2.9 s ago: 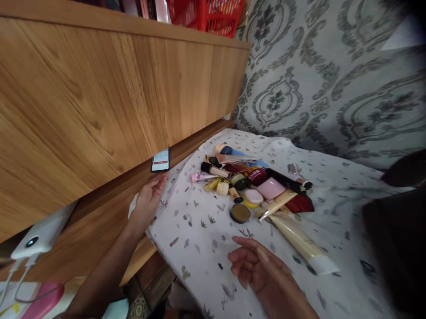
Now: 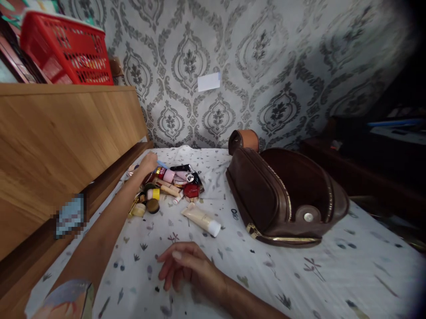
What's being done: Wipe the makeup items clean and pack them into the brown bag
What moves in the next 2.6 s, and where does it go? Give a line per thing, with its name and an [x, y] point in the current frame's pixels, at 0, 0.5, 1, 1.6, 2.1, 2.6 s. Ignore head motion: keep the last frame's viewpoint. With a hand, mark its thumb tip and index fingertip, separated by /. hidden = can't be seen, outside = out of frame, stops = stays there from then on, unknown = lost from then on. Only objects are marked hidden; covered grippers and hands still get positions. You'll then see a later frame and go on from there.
blue cloth: hidden [172, 189] [172, 179] [164, 174] [170, 198] [191, 203]
red jar with rose-gold lid: [191, 191] [189, 190] [191, 181] stops
cream tube with white cap: [202, 220] [202, 220] [202, 220] [201, 219] [187, 199] hidden
right hand: [171, 249]/[159, 262] [186, 196]/[191, 178] [190, 184]/[190, 173] [194, 199]/[197, 184] [190, 203]/[186, 193] [189, 184]/[194, 173]

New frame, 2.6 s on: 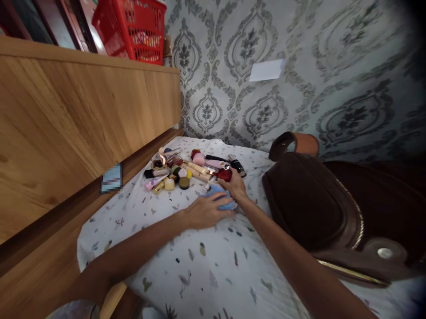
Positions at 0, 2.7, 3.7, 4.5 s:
blue cloth: [221, 197] [213, 192] [208, 195] [232, 204]
red jar with rose-gold lid: [224, 175] [210, 204] [217, 204] [240, 213]
left hand: [224, 211]/[233, 212] [223, 219]/[219, 187] [216, 204]/[218, 191] [225, 221]/[236, 223]
right hand: [219, 177]/[226, 168] [210, 204]/[209, 201] [205, 209]/[215, 195] [230, 220]/[239, 202]

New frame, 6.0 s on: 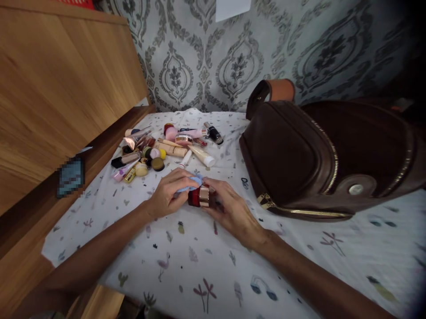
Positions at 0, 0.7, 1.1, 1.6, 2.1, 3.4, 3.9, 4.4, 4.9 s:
blue cloth: [191, 183] [185, 185] [186, 187] [183, 190] [179, 192] [184, 191] [186, 192] [184, 190] [188, 190]
red jar with rose-gold lid: [199, 196] [201, 194] [198, 200] [200, 204] [199, 206] [207, 185] [207, 190] [206, 188] [210, 193]
left hand: [188, 188]/[200, 190] [183, 185]/[191, 190] [186, 189]/[195, 193] [186, 186]/[193, 191] [182, 183]/[189, 187] [189, 182]/[195, 176] stops
right hand: [204, 204]/[199, 181] [202, 202]/[204, 183] [202, 209]/[200, 187] [198, 217]/[200, 185] [198, 217]/[199, 194] [212, 188]/[214, 178] [205, 194]/[211, 182] [205, 199]/[213, 178] [201, 203]/[209, 183]

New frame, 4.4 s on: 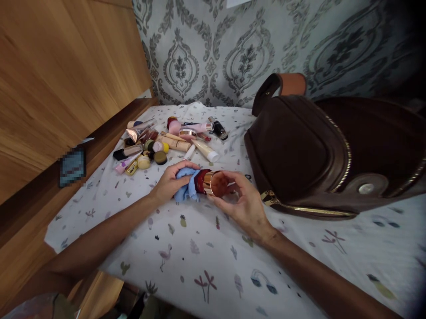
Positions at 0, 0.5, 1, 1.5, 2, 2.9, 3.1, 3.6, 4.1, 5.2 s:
blue cloth: [187, 183] [192, 184] [191, 182] [196, 183] [205, 185] [196, 182] [195, 182] [196, 182] [199, 185] [211, 193]
red jar with rose-gold lid: [210, 183] [214, 187] [213, 192] [208, 195] [221, 190] [215, 187] [215, 187] [216, 187] [216, 188] [259, 181]
left hand: [196, 177]/[199, 169] [195, 180]/[201, 171] [197, 180]/[203, 172] [198, 187]/[210, 177] [202, 208]/[221, 211] [206, 194]/[207, 172] [207, 192]/[204, 171] [208, 196]/[205, 173] [207, 199]/[207, 174] [213, 190]/[225, 181]
right hand: [209, 194]/[217, 172] [205, 197]/[214, 178] [205, 201]/[212, 173] [204, 204]/[204, 178] [206, 195]/[208, 179] [204, 198]/[209, 177] [205, 197]/[209, 176] [206, 194]/[210, 176] [206, 194]/[210, 170] [276, 192]/[258, 171]

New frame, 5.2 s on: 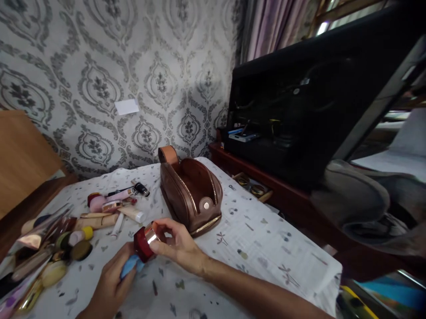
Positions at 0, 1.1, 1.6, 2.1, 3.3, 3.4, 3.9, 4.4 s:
blue cloth: [131, 265] [173, 207] [173, 208] [174, 208] [173, 209] [173, 209] [145, 225] [112, 222]
red jar with rose-gold lid: [147, 241] [192, 172] [179, 178] [177, 178] hidden hidden hidden hidden
left hand: [133, 260]/[140, 245] [174, 211]/[188, 198] [173, 211]/[190, 196] [174, 212]/[190, 196] [173, 215]/[187, 197] [173, 215]/[187, 197] [141, 229]/[152, 216] [106, 222]/[109, 205]
right hand: [149, 247]/[151, 230] [188, 180]/[192, 174] [173, 178]/[176, 173] [174, 178]/[177, 174] [173, 171]/[176, 169] [174, 167]/[176, 169] [154, 242]/[155, 252] [144, 246]/[139, 249]

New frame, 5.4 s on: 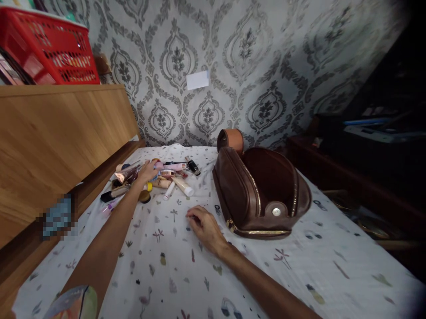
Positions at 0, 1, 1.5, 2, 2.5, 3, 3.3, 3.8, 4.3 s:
blue cloth: [155, 171] [159, 178] [164, 191] [177, 197] [181, 211] [179, 207] [187, 211] [183, 207] [189, 212]
dark red container with pink cap: [158, 166] [159, 167] [174, 184] [183, 192] [192, 212] [193, 216] [198, 216] [194, 216] [200, 219]
left hand: [157, 169]/[158, 161] [161, 175]/[154, 165] [163, 186]/[169, 180] [174, 193]/[186, 186] [179, 209]/[189, 202] [179, 204]/[182, 202] [185, 212]/[195, 203] [183, 210]/[191, 201] [184, 216]/[192, 213]
right hand: [192, 219]/[186, 220] [191, 220]/[186, 221] [191, 219]/[186, 220] [199, 210]/[193, 206] [200, 206]/[193, 204] [189, 225]/[191, 206] stops

